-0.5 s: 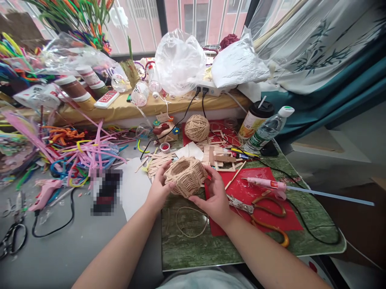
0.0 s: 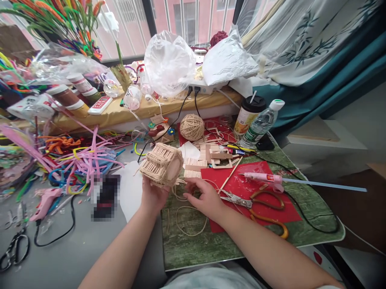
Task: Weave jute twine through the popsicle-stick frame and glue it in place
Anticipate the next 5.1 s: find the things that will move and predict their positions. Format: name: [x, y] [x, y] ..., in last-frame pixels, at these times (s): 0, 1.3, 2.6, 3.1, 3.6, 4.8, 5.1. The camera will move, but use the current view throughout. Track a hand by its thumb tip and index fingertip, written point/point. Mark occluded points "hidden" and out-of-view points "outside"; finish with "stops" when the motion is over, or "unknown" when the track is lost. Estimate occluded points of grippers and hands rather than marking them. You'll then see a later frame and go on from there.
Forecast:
woven popsicle-stick basket frame: [162, 166] [169, 173] [177, 178] [192, 192] [195, 197] stops
loose jute twine strand: [188, 215] [197, 208] hidden [242, 195] [243, 198] [238, 193] [237, 190]
left hand: [146, 172]/[158, 160] [160, 194]/[150, 165] [180, 197]/[157, 165] [191, 211]/[184, 175] [195, 224]/[197, 185] [193, 226]/[196, 185] [192, 216]/[201, 187]
right hand: [184, 196]/[185, 178] [241, 212]/[233, 211] unknown

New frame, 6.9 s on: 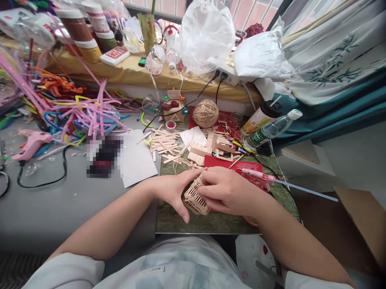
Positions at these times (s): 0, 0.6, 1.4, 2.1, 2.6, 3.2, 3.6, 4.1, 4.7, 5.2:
loose jute twine strand: [204, 172] [206, 175] [208, 179] hidden hidden hidden hidden [208, 173] [214, 171] [250, 181]
left hand: [186, 223]/[210, 173] [182, 209]/[205, 179] [184, 204]/[206, 177] [184, 203]/[203, 181] [186, 198]/[203, 181] [185, 195]/[204, 181] [185, 196]/[204, 180] [185, 196]/[204, 181] [186, 193]/[200, 177] [191, 197]/[195, 192]
right hand: [202, 196]/[209, 201] [191, 193]/[195, 196] [205, 190]/[201, 193] [197, 185]/[198, 190] [200, 190]/[191, 190] [200, 186]/[194, 187] [199, 188]/[196, 190] [199, 190]/[194, 192] [205, 197]/[191, 188] [211, 186]/[203, 176]

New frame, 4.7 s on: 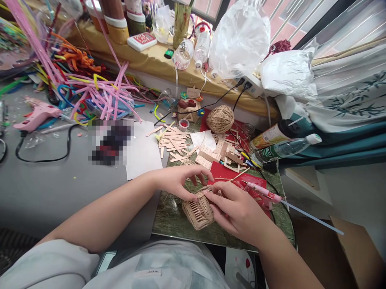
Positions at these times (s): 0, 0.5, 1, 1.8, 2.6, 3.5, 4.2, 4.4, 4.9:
woven popsicle-stick basket frame: [200, 207] [208, 207] [210, 208] [211, 206] [210, 207] [209, 209] [211, 206] [213, 192] [198, 151]
loose jute twine strand: [222, 179] [259, 198] [259, 198] [259, 198] [259, 198] [259, 198] [259, 198] [259, 198] [203, 180]
left hand: [195, 199]/[213, 185] [201, 204]/[205, 200] [200, 206]/[206, 198] [201, 202]/[206, 196] [199, 200]/[204, 197] [197, 205]/[202, 198] [200, 204]/[203, 196] [204, 186]/[200, 175] [183, 143]/[186, 135]
right hand: [214, 206]/[202, 195] [222, 196]/[216, 184] [221, 193]/[215, 188] [227, 190]/[221, 187] [219, 186]/[218, 189] [219, 188]/[216, 181] [225, 185]/[219, 182] [235, 176]/[221, 171] [214, 178]/[209, 174]

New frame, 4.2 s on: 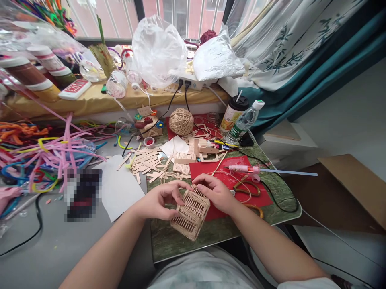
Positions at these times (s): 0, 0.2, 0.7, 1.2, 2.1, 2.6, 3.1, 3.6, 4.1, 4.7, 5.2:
woven popsicle-stick basket frame: [191, 213] [186, 199] [163, 165] [158, 167] [171, 172] [176, 169] stops
loose jute twine strand: [238, 182] [238, 182] [181, 188] [173, 190] [179, 189] [166, 203] [149, 222] stops
left hand: [178, 216]/[178, 207] [170, 199]/[167, 189] [144, 165]/[146, 156] [164, 180]/[161, 177] [177, 197]/[189, 194] [176, 190]/[187, 186] [175, 186]/[182, 179] [176, 184]/[179, 182] [176, 184]/[179, 181] [180, 194]/[181, 179] [179, 185]/[180, 180]
right hand: [197, 185]/[194, 184] [202, 172]/[192, 172] [188, 183]/[184, 180] [184, 196]/[181, 193] [180, 184]/[187, 166] [186, 178]/[187, 166] [186, 181]/[187, 165] [185, 183]/[186, 165] [182, 181]/[186, 165] stops

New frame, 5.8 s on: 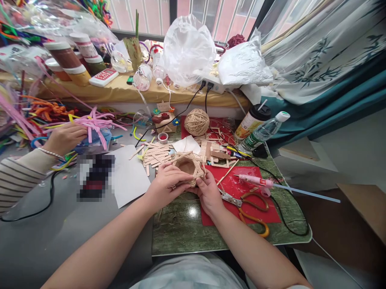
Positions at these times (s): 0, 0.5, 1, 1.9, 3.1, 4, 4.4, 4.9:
left hand: [190, 184]/[193, 180] [190, 185]/[192, 179] [191, 192]/[192, 181] [190, 188]/[188, 182] [193, 193]/[186, 184] [190, 188]/[189, 183] stops

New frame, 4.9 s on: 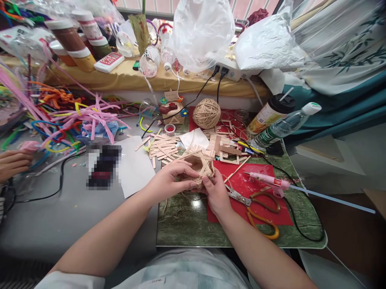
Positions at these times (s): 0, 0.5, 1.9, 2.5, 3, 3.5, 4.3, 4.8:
woven popsicle-stick basket frame: [197, 168] [197, 167] [190, 162] [190, 165] [171, 154] [181, 153] [194, 164] [193, 165]
loose jute twine strand: [166, 207] [166, 207] [194, 189] [200, 189] [194, 186] [191, 186] [191, 193] [190, 196]
left hand: [196, 184]/[197, 178] [196, 181]/[199, 175] [187, 173]/[188, 165] [189, 180]/[190, 171] [151, 147]/[167, 142] [180, 164]/[177, 154] [189, 180]/[196, 171] [192, 187]/[194, 173]
right hand: [203, 175]/[206, 166] [204, 176]/[205, 164] [202, 175]/[205, 162] [208, 179]/[204, 176] [250, 162]/[236, 164] [216, 171]/[213, 167] [199, 185]/[194, 188] [198, 187]/[195, 192]

